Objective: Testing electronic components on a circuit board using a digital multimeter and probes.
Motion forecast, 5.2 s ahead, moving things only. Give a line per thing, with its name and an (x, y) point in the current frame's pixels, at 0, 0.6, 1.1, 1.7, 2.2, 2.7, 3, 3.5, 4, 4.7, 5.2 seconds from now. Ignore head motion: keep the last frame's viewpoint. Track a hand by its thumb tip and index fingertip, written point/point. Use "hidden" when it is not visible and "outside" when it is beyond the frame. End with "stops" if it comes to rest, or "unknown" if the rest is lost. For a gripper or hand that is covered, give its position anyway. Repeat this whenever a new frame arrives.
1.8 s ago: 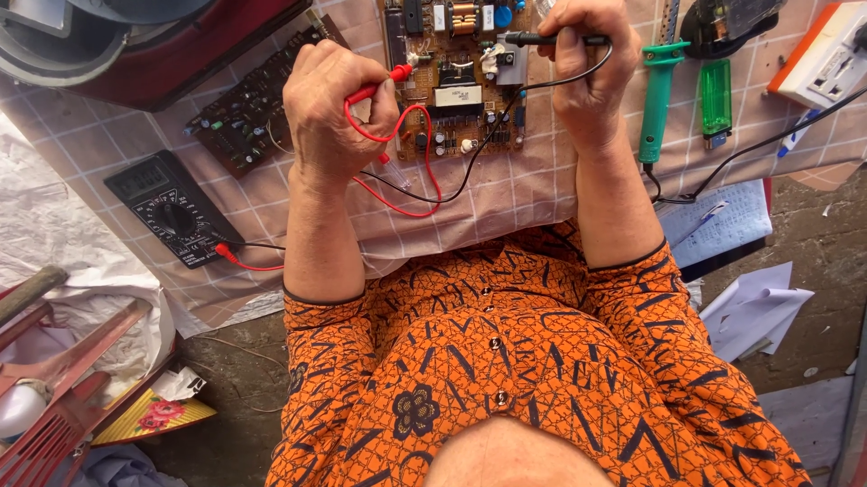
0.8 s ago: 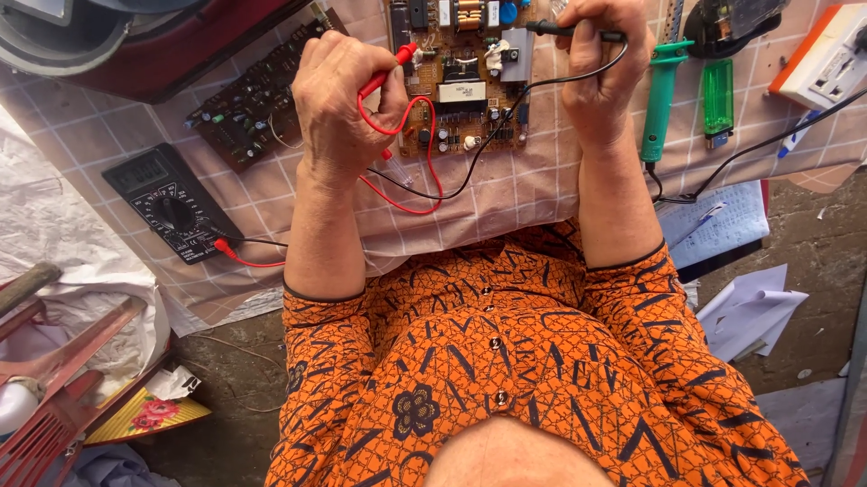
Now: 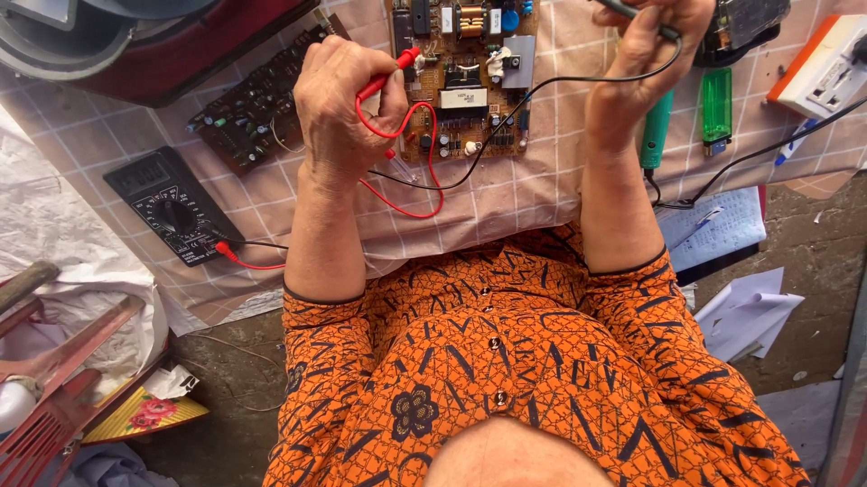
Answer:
red multimeter probe: (386, 76) (384, 72) (387, 70) (399, 74) (402, 70) (404, 70) (401, 67) (403, 72) (391, 80) (387, 76) (383, 73)
black multimeter probe: (634, 14) (583, 21) (583, 30) (577, 34) (575, 26) (571, 29) (573, 24) (577, 27) stops
left hand: (386, 68)/(393, 79) (387, 66)/(391, 73) (394, 65)/(394, 69) (411, 65)/(409, 72) (415, 66)/(410, 72) (416, 66)/(411, 67) (415, 65)/(410, 64) (419, 65)/(410, 69) (403, 65)/(394, 77) stops
right hand: (647, 9)/(641, 2) (601, 14)/(590, 13) (595, 19)/(586, 19) (586, 31)/(581, 25) (583, 29)/(577, 13) (572, 36)/(573, 25) (576, 29)/(574, 21) (579, 21)/(572, 14) (585, 28)/(584, 16) (589, 26)/(583, 23) (592, 24)/(591, 21)

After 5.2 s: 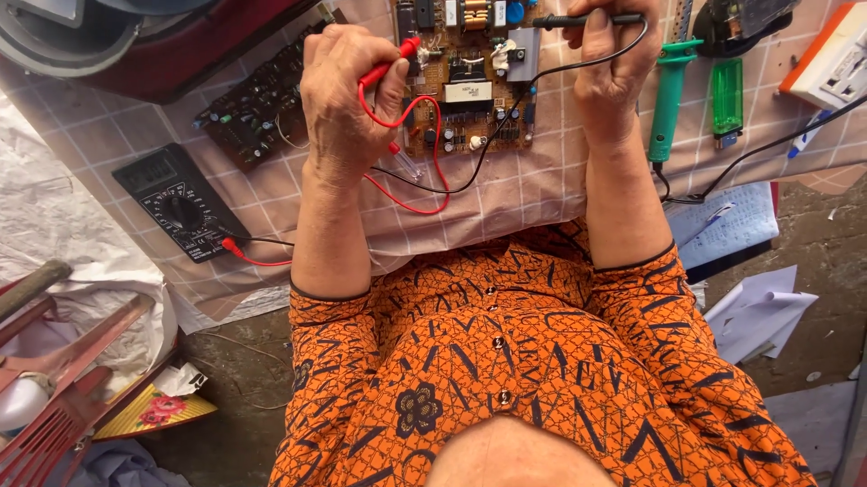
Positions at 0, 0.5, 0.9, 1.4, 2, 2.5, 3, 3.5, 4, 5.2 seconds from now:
red multimeter probe: (386, 64) (390, 68) (382, 71) (386, 70) (385, 80) (386, 81) (392, 85) (397, 91) (398, 95) (391, 94)
black multimeter probe: (588, 20) (596, 20) (602, 30) (600, 31) (596, 31) (596, 31) (594, 37) (571, 46) (559, 57) (547, 70)
left hand: (403, 56)/(396, 63) (402, 60)/(394, 69) (396, 62)/(386, 74) (399, 60)/(391, 74) (398, 69)/(387, 87) (398, 68)/(389, 86) (404, 73)/(396, 88) (413, 84)/(402, 94) (414, 87)/(404, 94) (404, 86)/(392, 96)
right hand: (598, 12)/(597, 9) (609, 11)/(615, 1) (611, 13)/(602, 17) (611, 11)/(587, 28) (608, 12)/(592, 23) (611, 12)/(600, 20) (608, 18)/(595, 22) (584, 29)/(577, 29) (561, 45)/(549, 44) (546, 55)/(535, 58)

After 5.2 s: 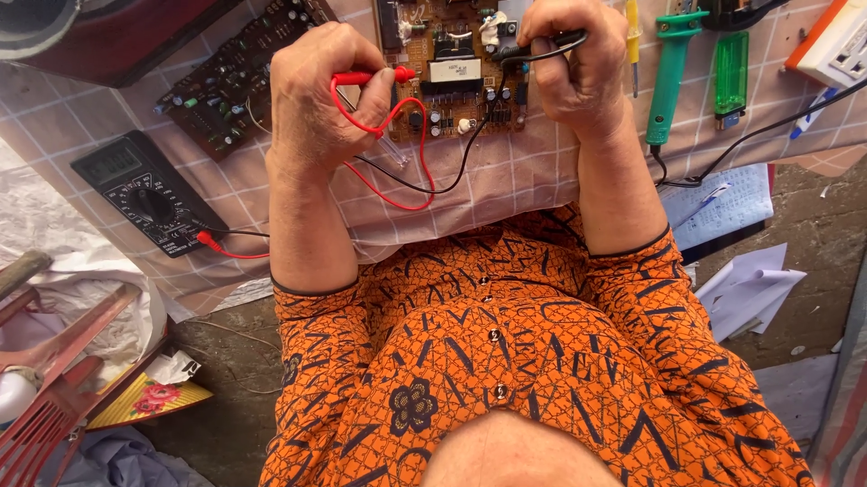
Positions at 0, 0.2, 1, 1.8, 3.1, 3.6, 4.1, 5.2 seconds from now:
red multimeter probe: (373, 77) (366, 75) (365, 88) (381, 76) (380, 84) (381, 82) (395, 89) (385, 146)
black multimeter probe: (542, 49) (540, 45) (537, 38) (536, 41) (531, 62) (531, 63) (524, 58) (560, 154)
left hand: (387, 68)/(375, 79) (377, 65)/(368, 79) (372, 82)/(363, 90) (411, 73)/(397, 66) (413, 82)/(396, 82) (409, 78)/(397, 81) (412, 84)/(413, 87) (411, 150)/(386, 145)
right hand: (541, 32)/(530, 35) (539, 38)/(543, 19) (534, 32)/(539, 24) (539, 37)/(543, 30) (527, 56)/(534, 55) (526, 58)/(531, 54) (524, 57)/(524, 46) (572, 165)/(565, 159)

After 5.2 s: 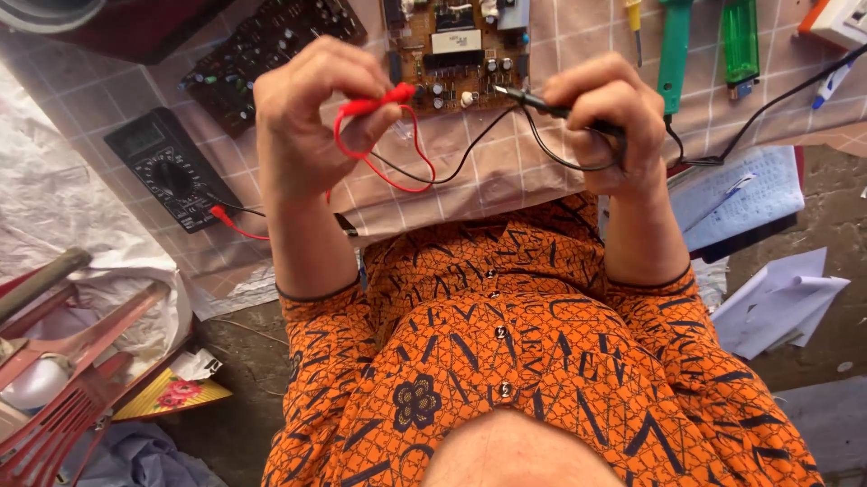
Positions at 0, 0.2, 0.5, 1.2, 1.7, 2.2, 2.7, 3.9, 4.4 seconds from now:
red multimeter probe: (378, 100) (375, 145) (374, 135) (372, 157) (388, 135) (396, 131) (396, 147) (399, 139) (392, 138)
black multimeter probe: (564, 112) (570, 122) (565, 110) (578, 101) (564, 105) (561, 111) (531, 122) (568, 104) (563, 99)
left hand: (405, 104)/(380, 100) (390, 145)/(381, 146) (383, 139)/(374, 133) (334, 180)/(368, 164) (398, 142)/(409, 134) (409, 138)/(413, 129) (408, 145)/(412, 148) (413, 139)/(411, 137) (408, 137)/(404, 130)
right hand: (576, 121)/(570, 120) (594, 138)/(580, 134) (580, 122)/(567, 121) (607, 114)/(591, 113) (595, 106)/(578, 115) (592, 110)/(576, 119) (558, 132)/(544, 135) (590, 104)/(593, 106) (587, 102)/(587, 105)

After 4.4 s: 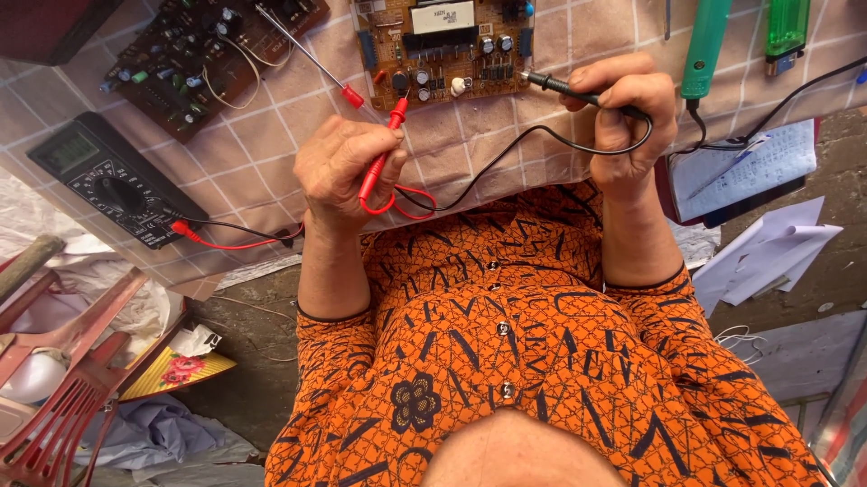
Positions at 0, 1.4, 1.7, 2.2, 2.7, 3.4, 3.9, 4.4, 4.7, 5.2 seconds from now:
red multimeter probe: (383, 149) (357, 141) (354, 146) (365, 142) (367, 138) (377, 138) (376, 133) (391, 142) (402, 142) (402, 148)
left hand: (402, 148)/(397, 137) (374, 135)/(374, 129) (370, 140)/(372, 134) (382, 137)/(382, 136) (383, 131)/(383, 128) (391, 132)/(393, 127) (389, 127)/(389, 122) (407, 135)/(405, 128) (412, 130)/(417, 129) (415, 145)/(415, 134)
right hand: (613, 101)/(612, 101) (595, 107)/(589, 103) (594, 105)/(587, 104) (589, 105)/(583, 105) (611, 88)/(609, 88) (597, 91)/(589, 92) (590, 98)/(584, 98) (596, 96)/(589, 99) stops

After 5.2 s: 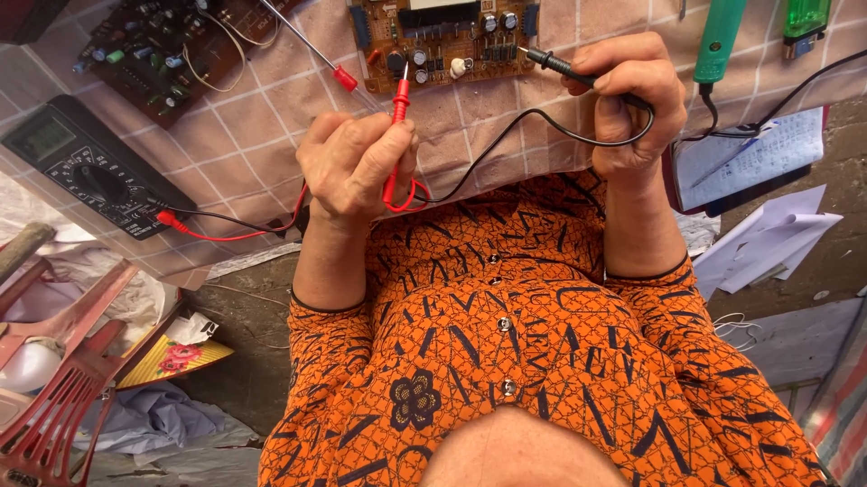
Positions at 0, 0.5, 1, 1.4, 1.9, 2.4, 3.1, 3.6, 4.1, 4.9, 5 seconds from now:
red multimeter probe: (397, 139) (392, 134) (386, 131) (379, 127) (389, 111) (378, 130) (374, 133) (355, 64) (301, 40) stops
black multimeter probe: (588, 80) (580, 83) (583, 69) (583, 69) (589, 62) (608, 94) (614, 70) outside outside outside outside
left hand: (411, 136)/(411, 124) (403, 132)/(406, 119) (402, 123)/(399, 116) (396, 120)/(395, 113) (400, 103)/(402, 96) (388, 126)/(390, 109) (382, 133)/(381, 120) (380, 61)/(377, 45) (321, 26)/(323, 20) (315, 22)/(321, 20) (315, 20)/(319, 20)
right hand: (609, 85)/(601, 88) (603, 84)/(593, 88) (609, 73)/(597, 82) (609, 79)/(598, 82) (609, 67)/(600, 58) (602, 90)/(593, 91) (620, 71)/(620, 67) outside outside outside outside

